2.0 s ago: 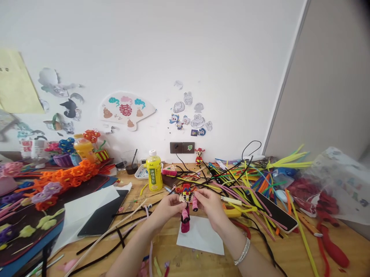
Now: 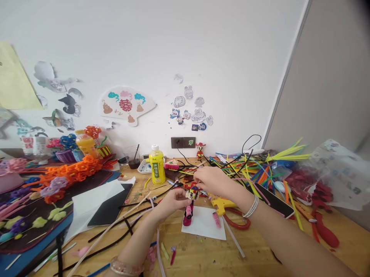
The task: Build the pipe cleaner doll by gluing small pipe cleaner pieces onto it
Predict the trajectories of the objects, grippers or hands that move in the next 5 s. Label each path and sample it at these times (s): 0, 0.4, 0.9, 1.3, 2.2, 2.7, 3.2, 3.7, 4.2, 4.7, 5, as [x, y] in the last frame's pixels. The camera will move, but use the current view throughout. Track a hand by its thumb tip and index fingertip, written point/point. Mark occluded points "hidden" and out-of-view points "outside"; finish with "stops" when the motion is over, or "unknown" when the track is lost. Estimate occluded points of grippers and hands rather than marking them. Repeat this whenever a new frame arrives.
pink pipe cleaner sleeve with black cuff: [188, 211] [188, 211] [179, 217] hidden hidden hidden hidden hidden hidden hidden hidden
yellow hot glue gun: [221, 205] [221, 205] [221, 205] [221, 205] [225, 188] [224, 188] [218, 190] [219, 189] [222, 190] [220, 192] [217, 196]
left hand: [194, 201]/[188, 201] [193, 200]/[188, 202] [191, 202]/[190, 196] [191, 186]/[191, 186] [187, 186]/[186, 190] [186, 186]/[187, 190] [186, 187]/[187, 191] [186, 186]/[187, 191] [186, 186]/[187, 191] [185, 186]/[187, 190] [186, 186]/[187, 187]
right hand: [198, 183]/[198, 183] [199, 180]/[195, 181] [195, 185]/[190, 184] [194, 187]/[190, 186] [227, 194]/[221, 184] [222, 193]/[220, 191] [214, 193]/[216, 193] [215, 192]/[219, 196] [217, 193]/[223, 198] [226, 195]/[223, 192] [210, 182]/[206, 182]

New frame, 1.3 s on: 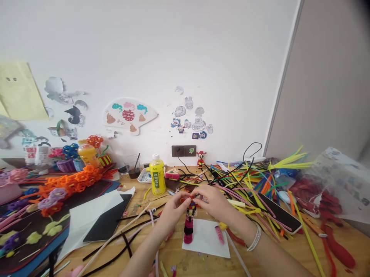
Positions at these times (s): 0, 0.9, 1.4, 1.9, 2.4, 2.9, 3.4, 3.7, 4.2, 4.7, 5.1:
yellow hot glue gun: [223, 225] [228, 199] [227, 200] [219, 202] [221, 201] [224, 202] [222, 204] [219, 209] stops
left hand: [193, 198]/[193, 198] [188, 197]/[187, 202] [187, 197]/[188, 202] [188, 198]/[189, 203] [188, 198]/[189, 202] [188, 197]/[189, 203] [186, 197]/[188, 201] [187, 198]/[188, 199] [186, 197]/[187, 193] stops
right hand: [196, 199]/[191, 197] [231, 206]/[224, 195] [224, 206]/[222, 203] [217, 205]/[219, 205] [218, 204]/[222, 209] [220, 205]/[225, 210] [229, 207]/[226, 204] [212, 193]/[208, 193] [189, 195]/[188, 197] stops

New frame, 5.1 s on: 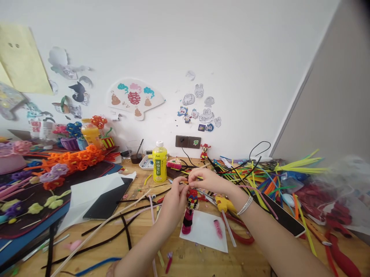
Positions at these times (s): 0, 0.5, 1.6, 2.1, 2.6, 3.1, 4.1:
left hand: [186, 187]/[187, 181] [199, 200]/[192, 184] [198, 200]/[197, 191] [198, 200]/[197, 191] [198, 200]/[197, 192] [194, 191]/[193, 191] [188, 191]/[187, 193]
right hand: [189, 184]/[192, 188] [200, 184]/[201, 189] [200, 191]/[199, 193] [199, 190]/[199, 196] [196, 192]/[195, 195] [220, 185]/[218, 193] [206, 211]/[201, 210]

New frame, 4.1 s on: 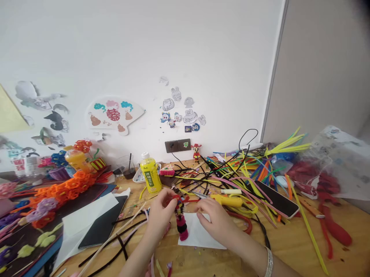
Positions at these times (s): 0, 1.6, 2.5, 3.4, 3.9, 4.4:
pipe cleaner doll with red hat: [180, 215] [177, 193] [135, 188] [161, 196] [177, 209] [179, 210]
left hand: [178, 199]/[177, 200] [189, 203]/[185, 203] [151, 188]/[144, 201] [174, 199]/[168, 207] [190, 212]/[185, 224] [193, 212]/[186, 224]
right hand: [199, 214]/[195, 214] [211, 227]/[208, 220] [181, 270]/[177, 256] [171, 191]/[170, 193] [202, 203]/[199, 207] [202, 213]/[204, 216]

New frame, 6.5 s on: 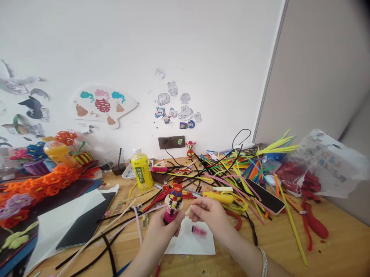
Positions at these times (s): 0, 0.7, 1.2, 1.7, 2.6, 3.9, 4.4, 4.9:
pipe cleaner doll with red hat: [173, 205] [172, 207] [173, 211] [173, 211] [174, 210] [163, 199] [169, 242] [180, 244]
cream lighter: [223, 189] [223, 189] [223, 189] [223, 189] [223, 189] [219, 174] [198, 205] [195, 213]
small beige pipe cleaner piece: [188, 212] [186, 220] hidden hidden hidden [181, 202] [179, 207] [185, 209]
left hand: [186, 211]/[178, 222] [187, 215]/[176, 224] [186, 220]/[176, 228] [186, 220]/[175, 227] [188, 220]/[175, 227] [181, 205]/[175, 215] [171, 219]/[178, 213] [173, 220]/[181, 216]
right hand: [189, 206]/[189, 211] [192, 223]/[188, 225] [191, 231]/[191, 235] [189, 235]/[192, 235] [185, 240]/[189, 242] [219, 173]/[218, 179] [192, 212]/[191, 209] [196, 209]/[191, 221]

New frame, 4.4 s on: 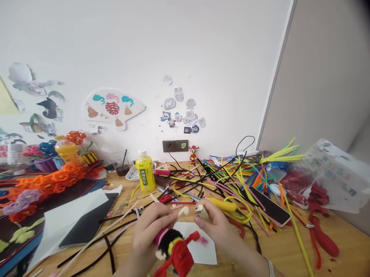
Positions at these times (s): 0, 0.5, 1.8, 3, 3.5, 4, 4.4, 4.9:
pipe cleaner doll with red hat: [172, 246] [183, 250] [186, 250] [184, 260] [183, 260] [173, 230] [159, 203] [166, 209]
pink pipe cleaner sleeve with black cuff: [202, 240] [202, 240] [202, 240] [202, 240] [202, 240] [202, 250] [201, 256] [209, 257]
cream lighter: [201, 210] [198, 218] [195, 222] [198, 223] [196, 222] [188, 234] [183, 241] [192, 236]
small beige pipe cleaner piece: [183, 211] [188, 213] [188, 213] [190, 223] [189, 223] [183, 209] [177, 204] [183, 206]
left hand: [174, 223]/[182, 217] [176, 224]/[184, 221] [179, 227]/[183, 221] [182, 229]/[188, 227] [183, 230]/[189, 229] [178, 219]/[179, 221] [176, 204]/[175, 215] [183, 208]/[180, 214]
right hand: [195, 217]/[194, 214] [199, 215]/[193, 227] [193, 221]/[191, 228] [199, 218]/[201, 229] [199, 221]/[202, 232] [184, 236]/[189, 226] [180, 235]/[181, 228] [237, 190]/[234, 189]

